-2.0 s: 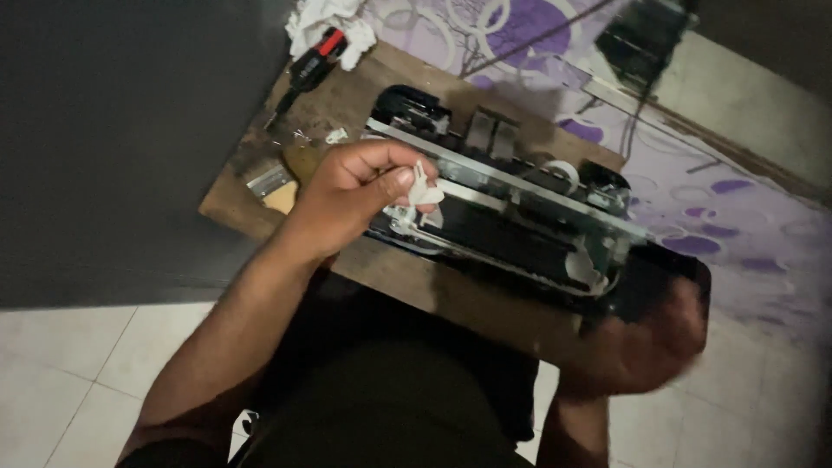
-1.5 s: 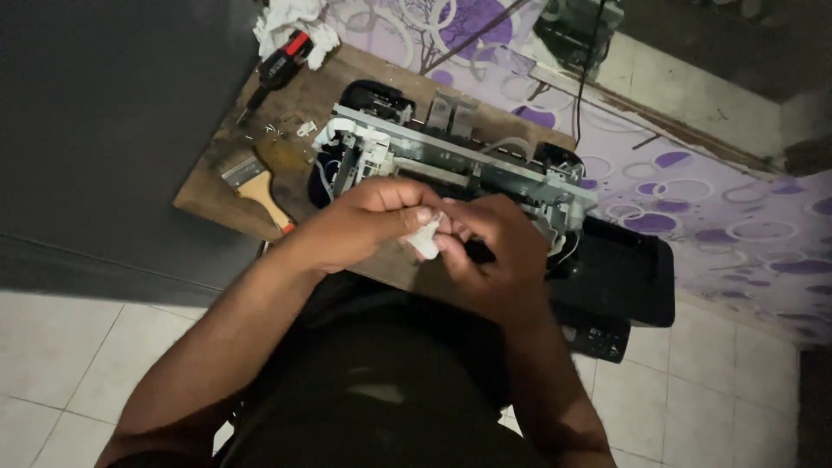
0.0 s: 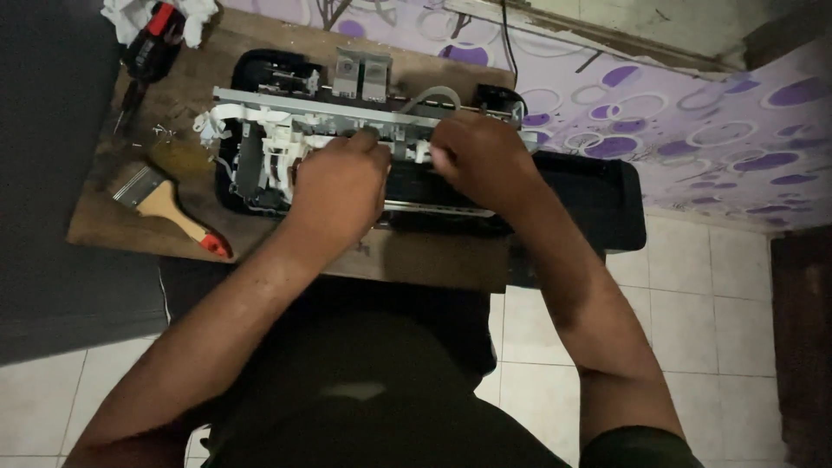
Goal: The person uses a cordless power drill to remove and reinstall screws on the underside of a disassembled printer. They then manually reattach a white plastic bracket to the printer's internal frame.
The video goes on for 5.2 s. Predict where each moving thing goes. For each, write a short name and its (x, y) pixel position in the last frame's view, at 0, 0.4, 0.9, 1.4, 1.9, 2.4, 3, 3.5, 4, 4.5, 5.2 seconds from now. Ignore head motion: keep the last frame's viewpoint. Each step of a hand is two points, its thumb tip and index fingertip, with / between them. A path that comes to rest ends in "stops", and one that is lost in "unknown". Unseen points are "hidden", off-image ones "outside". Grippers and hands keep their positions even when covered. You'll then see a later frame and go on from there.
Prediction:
left hand: (380, 169)/(382, 162) (379, 167)/(385, 157) (378, 168)/(382, 162) (378, 166)/(378, 168) (376, 165)/(366, 170) (377, 158)/(359, 178) (373, 154)/(352, 170) (373, 156)/(354, 166) (369, 155)/(353, 162) (369, 158)/(352, 166) (367, 159)/(358, 158)
right hand: (434, 152)/(439, 150) (424, 146)/(432, 144) (425, 154)/(426, 144) (425, 143)/(429, 145) (431, 153)/(441, 151) (427, 156)/(435, 153) (415, 143)/(423, 140) (417, 136)/(424, 133) (411, 135)/(423, 134) (410, 136)/(428, 137) (420, 135)/(440, 119)

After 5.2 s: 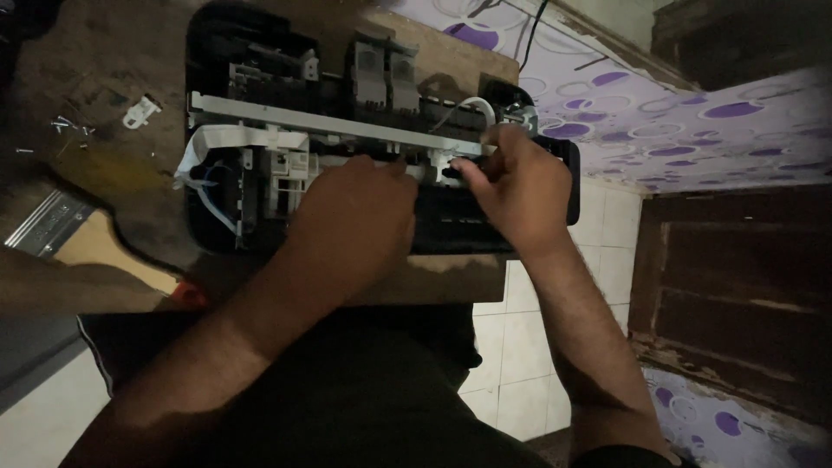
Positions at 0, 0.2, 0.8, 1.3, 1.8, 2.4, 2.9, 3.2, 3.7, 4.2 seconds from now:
left hand: (415, 202)/(400, 198) (413, 201)/(404, 180) (416, 198)/(391, 208) (419, 198)/(394, 204) (421, 196)/(399, 205) (407, 260)/(394, 192) (447, 259)/(441, 171) (422, 255)/(430, 175) (423, 261)/(426, 182) (409, 251)/(404, 217)
right hand: (461, 164)/(485, 149) (457, 162)/(478, 146) (461, 162)/(476, 144) (460, 159)/(476, 143) (454, 165)/(473, 143) (479, 215)/(496, 166) (480, 261)/(489, 173) (467, 261)/(485, 175) (435, 260)/(451, 167) (422, 260)/(445, 168)

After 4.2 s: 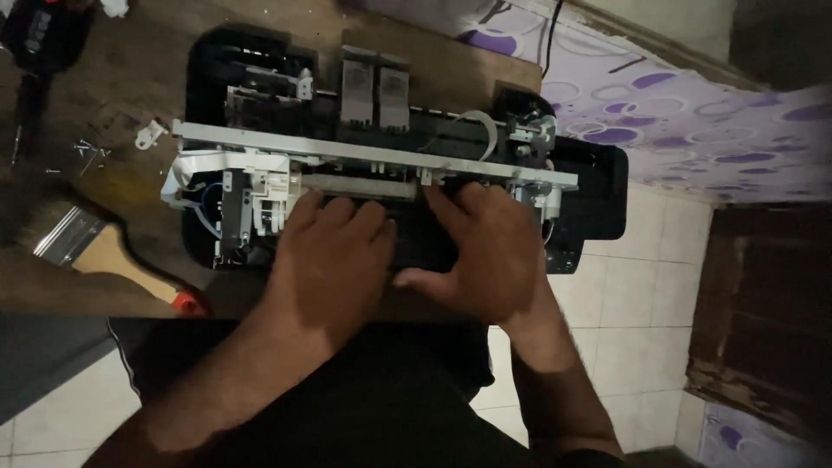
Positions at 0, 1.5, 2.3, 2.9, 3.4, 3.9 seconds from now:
wooden paintbrush with red tip: (110, 256) (110, 256) (113, 260) (73, 252) (338, 362) (507, 224)
left hand: (390, 273)/(386, 238) (390, 267)/(383, 262) (82, 285)/(84, 252) (93, 314)/(24, 311) outside/(266, 450) (213, 257)/(198, 192)
right hand: (394, 286)/(426, 189) (394, 285)/(426, 189) (461, 314)/(506, 234) (419, 331)/(448, 293) (317, 395)/(311, 360) (461, 233)/(461, 234)

